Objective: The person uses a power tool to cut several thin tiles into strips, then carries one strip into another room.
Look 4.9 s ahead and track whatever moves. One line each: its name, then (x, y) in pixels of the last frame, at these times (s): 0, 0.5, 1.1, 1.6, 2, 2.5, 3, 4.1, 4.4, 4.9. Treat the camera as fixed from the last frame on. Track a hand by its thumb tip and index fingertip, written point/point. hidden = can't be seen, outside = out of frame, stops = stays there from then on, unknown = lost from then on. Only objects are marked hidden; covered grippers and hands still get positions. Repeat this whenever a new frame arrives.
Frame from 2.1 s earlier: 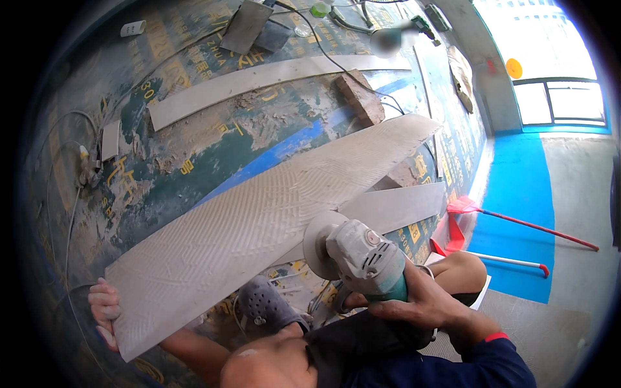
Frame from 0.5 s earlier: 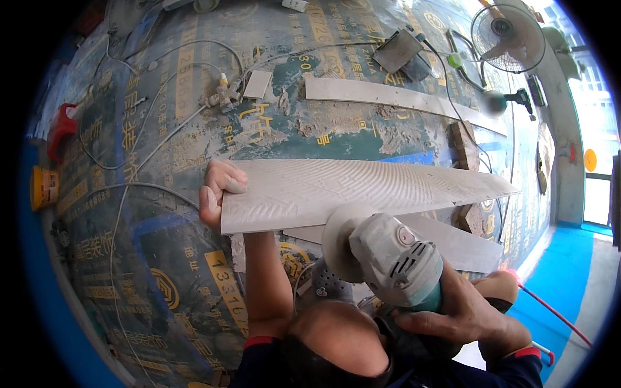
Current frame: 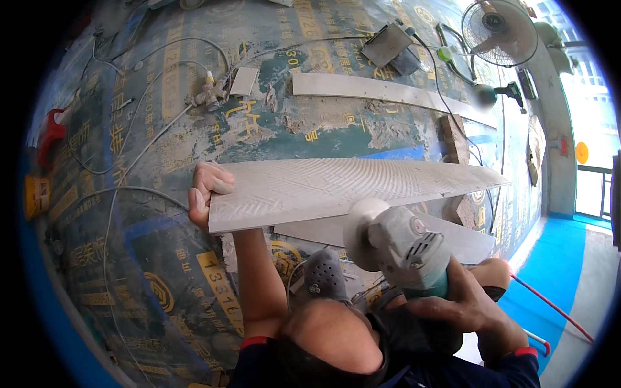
green angle grinder: (415, 264) (419, 261) (432, 259) (423, 256) (392, 263) (398, 261) (366, 268) (329, 272) (332, 267) (333, 264)
long beige tile plank: (349, 187) (344, 188) (349, 182) (349, 182) (338, 182) (341, 180) (304, 176) (250, 176) stops
left hand: (192, 192)/(224, 197) (196, 192)/(227, 196) (195, 183)/(227, 188) (196, 184)/(228, 187) (203, 178)/(232, 183) (211, 173)/(234, 181) (225, 157)/(228, 181) (217, 160)/(225, 175) (220, 155)/(223, 173) (217, 161)/(227, 171)
right hand: (416, 305)/(417, 251) (417, 307)/(414, 248) (433, 304)/(427, 245) (426, 304)/(419, 244) (399, 323)/(389, 244) (404, 314)/(393, 246) (370, 324)/(365, 245) (332, 334)/(331, 246) (335, 326)/(336, 238) (334, 325)/(335, 238)

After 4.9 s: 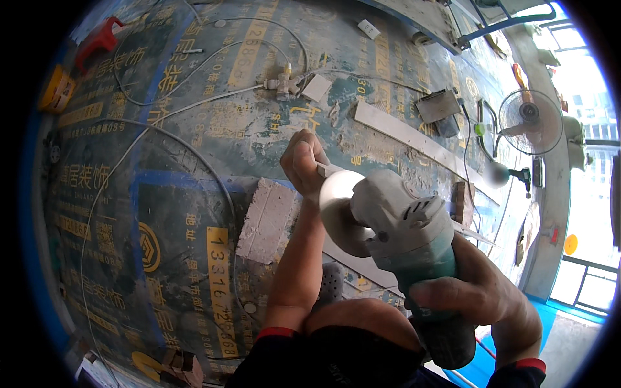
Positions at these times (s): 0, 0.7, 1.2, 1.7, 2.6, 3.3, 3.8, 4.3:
green angle grinder: (414, 252) (420, 254) (433, 259) (444, 261) (449, 262) (452, 265) (489, 270) (468, 280)
long beige tile plank: (335, 170) (335, 173) (352, 182) (363, 185) (374, 191) (382, 198) stops
left hand: (312, 147)/(310, 159) (323, 144)/(310, 155) (318, 141)/(305, 166) (321, 141)/(305, 165) (299, 145)/(304, 164) (297, 147)/(297, 165) (263, 134)/(281, 149) (260, 127)/(258, 135)
right hand: (421, 290)/(406, 239) (426, 290)/(413, 243) (437, 289)/(424, 249) (447, 288)/(432, 255) (452, 282)/(441, 257) (459, 284)/(445, 262) (491, 280)/(478, 266) (474, 287)/(460, 281)

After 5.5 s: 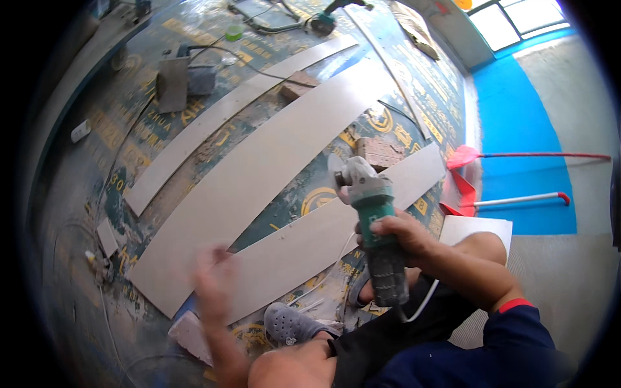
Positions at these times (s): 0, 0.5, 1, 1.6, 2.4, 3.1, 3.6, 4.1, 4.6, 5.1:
green angle grinder: (375, 218) (386, 214) (419, 159) (465, 190) (437, 220) (434, 230) (442, 221) stops
long beige tile plank: (315, 238) (315, 238) (315, 238) (315, 238) (315, 238) (315, 238) (315, 238) (351, 206) (334, 223) (334, 229)
left hand: (226, 266)/(218, 252) (367, 295)/(357, 241) (417, 259)/(408, 213) (293, 237)/(276, 218) (256, 240)/(241, 245) (255, 238)/(241, 245) (255, 238)/(240, 245) (262, 237)/(250, 246) (263, 246)/(250, 251) (296, 222)/(283, 240)
right hand: (373, 226)/(360, 219) (372, 214)/(368, 209) (420, 172)/(400, 170) (458, 205)/(468, 196) (416, 232)/(428, 239) (419, 247)/(429, 249) (413, 236)/(415, 237) (391, 200)/(381, 201) (396, 194)/(393, 197) (428, 175)/(419, 177)

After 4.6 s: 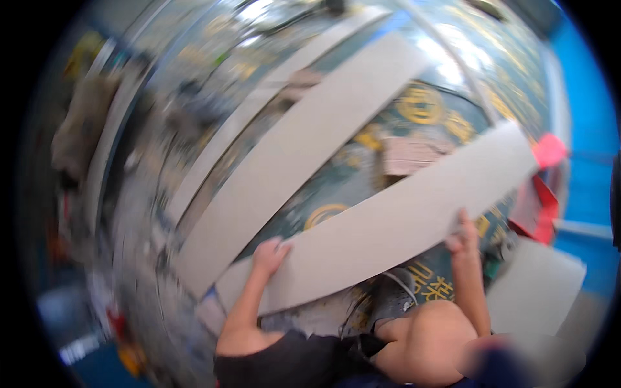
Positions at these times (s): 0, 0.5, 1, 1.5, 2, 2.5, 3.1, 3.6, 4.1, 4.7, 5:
long beige tile plank: (286, 150) (286, 150) (286, 150) hidden hidden hidden hidden (392, 131) (506, 310) hidden hidden
long beige tile plank: (378, 231) (385, 233) (319, 163) (304, 154) (264, 170) (264, 170) (304, 143) (364, 100) (510, 261) hidden hidden
left hand: (290, 246)/(281, 247) (314, 232)/(304, 246) (218, 218)/(215, 228) (216, 197)/(211, 209) (147, 204)/(144, 209) (243, 190)/(229, 177) (242, 207)/(243, 204) (183, 272)/(174, 266) unknown
right hand: (461, 208)/(457, 211) (507, 188)/(498, 187) (398, 154)/(391, 156) (362, 129)/(360, 133) (350, 153)/(364, 167) (279, 261)/(292, 264) (382, 126)/(365, 133) (423, 134)/(376, 132) (394, 251)/(379, 275) unknown

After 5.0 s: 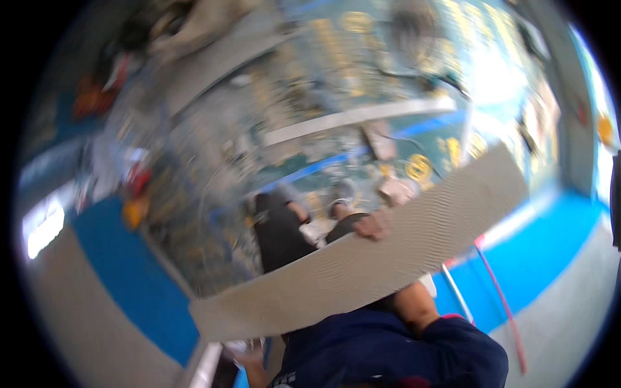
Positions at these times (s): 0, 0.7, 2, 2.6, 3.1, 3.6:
long beige tile plank: hidden hidden (209, 283) (282, 319) hidden hidden
long beige tile plank: (374, 260) (219, 300) (150, 350) outside (163, 340) (102, 271)
left hand: (225, 330)/(231, 317) (230, 277)/(238, 255) (143, 200)/(158, 193) (148, 184)/(169, 187) (172, 250)/(180, 228) (185, 286)/(181, 264)
right hand: (392, 207)/(388, 229) (306, 326)/(356, 341) outside outside unknown

